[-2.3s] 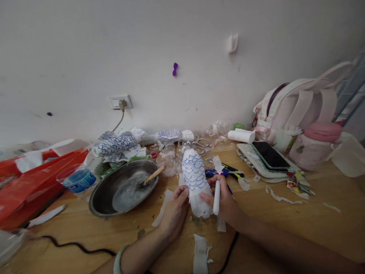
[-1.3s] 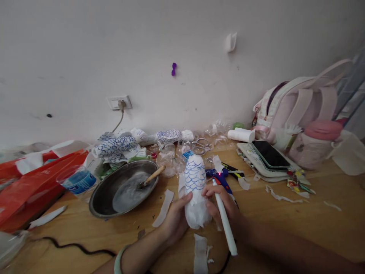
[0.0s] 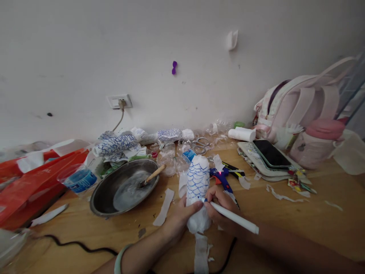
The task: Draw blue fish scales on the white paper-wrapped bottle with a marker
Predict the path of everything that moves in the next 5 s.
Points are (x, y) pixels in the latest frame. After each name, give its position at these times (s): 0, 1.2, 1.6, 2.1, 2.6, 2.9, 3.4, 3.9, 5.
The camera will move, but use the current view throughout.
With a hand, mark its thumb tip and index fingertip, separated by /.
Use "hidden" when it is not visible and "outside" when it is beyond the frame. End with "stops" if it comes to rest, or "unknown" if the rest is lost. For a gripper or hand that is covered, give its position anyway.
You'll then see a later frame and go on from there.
white marker with blue tip: (231, 215) (237, 199) (236, 209) (233, 214) (235, 197) (237, 199) (234, 203) (234, 208) (235, 205)
left hand: (204, 202)/(204, 193) (198, 195)/(202, 197) (199, 198)/(203, 191) (204, 204)/(202, 191) (203, 204)/(204, 192) (200, 199)/(203, 197) (200, 198)/(205, 193) (204, 203)/(204, 189) (196, 194)/(204, 189)
right hand: (206, 203)/(208, 204) (211, 192)/(215, 194) (208, 201)/(212, 200) (208, 203)/(209, 204) (210, 193)/(215, 195) (211, 193)/(215, 196) (209, 195)/(212, 197) (208, 199)/(210, 202) (210, 194)/(212, 197)

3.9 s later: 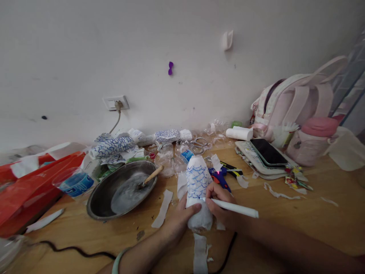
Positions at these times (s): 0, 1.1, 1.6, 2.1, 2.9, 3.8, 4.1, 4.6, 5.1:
white paper-wrapped bottle with blue scales: (198, 193) (200, 193) (199, 193) (198, 193) (199, 195) (192, 190) (193, 192) (195, 194) (194, 195)
white marker with blue tip: (232, 207) (233, 204) (231, 212) (234, 202) (240, 197) (227, 223) (240, 215) (230, 213) (235, 200)
left hand: (202, 203)/(202, 189) (194, 194)/(202, 189) (200, 201)/(201, 187) (196, 199)/(200, 196) (193, 194)/(201, 195) (189, 192)/(198, 191) (196, 196)/(199, 195) (198, 200)/(200, 195) (193, 199)/(200, 199)
right hand: (206, 199)/(208, 201) (208, 194)/(210, 196) (206, 199)/(207, 200) (207, 196)/(211, 197) (217, 178)/(215, 182) (200, 209)/(197, 208) (212, 199)/(205, 207) (203, 205)/(207, 203) (208, 194)/(215, 195)

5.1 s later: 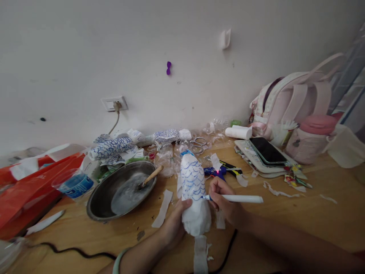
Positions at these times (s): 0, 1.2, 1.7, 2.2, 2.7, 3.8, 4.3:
white marker with blue tip: (234, 199) (230, 214) (235, 205) (232, 199) (229, 206) (237, 202) (230, 222)
left hand: (193, 199)/(200, 198) (197, 201)/(200, 201) (192, 197)/(197, 201) (190, 193)/(199, 198) (190, 192)/(200, 194) (190, 193)/(199, 196) (190, 190)/(197, 189)
right hand: (207, 194)/(214, 194) (205, 205)/(206, 203) (207, 197)/(211, 200) (205, 192)/(209, 195) (204, 199)/(203, 198) (210, 191)/(210, 196) (202, 204)/(196, 207)

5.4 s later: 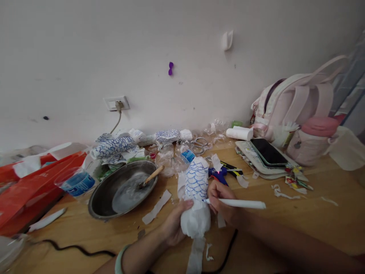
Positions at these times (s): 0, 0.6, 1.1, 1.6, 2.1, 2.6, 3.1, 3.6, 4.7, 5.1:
white paper-wrapped bottle with blue scales: (197, 197) (197, 193) (198, 192) (197, 192) (199, 191) (199, 189) (196, 189) (197, 188) (193, 187) (192, 185)
white marker with blue tip: hidden (238, 195) (235, 213) (239, 205) (237, 203) (239, 219) (239, 201) (238, 217) (233, 198) (227, 203)
left hand: (193, 200)/(200, 202) (194, 194)/(203, 192) (197, 198)/(203, 194) (198, 202)/(202, 198) (195, 197)/(203, 196) (197, 202)/(203, 197) (187, 198)/(204, 200) (191, 197)/(201, 197) (188, 198)/(199, 191) (187, 200)/(199, 193)

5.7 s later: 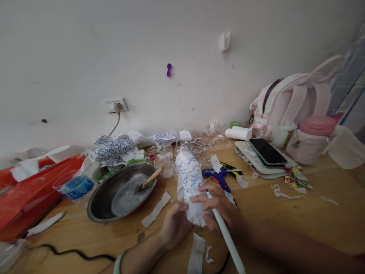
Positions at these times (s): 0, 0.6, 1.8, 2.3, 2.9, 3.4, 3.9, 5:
white marker with blue tip: (226, 235) (231, 221) (231, 226) (234, 220) (237, 214) (237, 202) (232, 216) (235, 221)
left hand: (190, 206)/(196, 201) (192, 202)/(201, 192) (194, 197)/(201, 194) (194, 200)/(201, 200) (194, 199)/(200, 203) (190, 198)/(200, 199) (191, 195)/(200, 195) (192, 194)/(201, 197)
right hand: (204, 215)/(202, 213) (212, 198)/(213, 195) (205, 209)/(201, 200) (208, 206)/(207, 209) (209, 207)/(212, 209) (210, 196)/(211, 202) (206, 199)/(203, 197) (206, 211)/(208, 210)

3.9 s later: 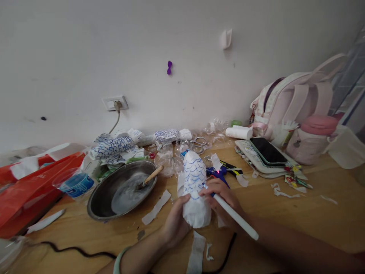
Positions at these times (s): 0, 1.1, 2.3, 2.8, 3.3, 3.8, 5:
white marker with blue tip: (233, 214) (235, 219) (234, 204) (228, 213) (234, 212) (233, 204) (232, 204)
right hand: (207, 197)/(204, 195) (206, 209)/(209, 208) (209, 199)/(212, 201) (204, 207)/(205, 204) (207, 205)/(209, 207) (208, 198)/(211, 201) (207, 199)/(208, 202)

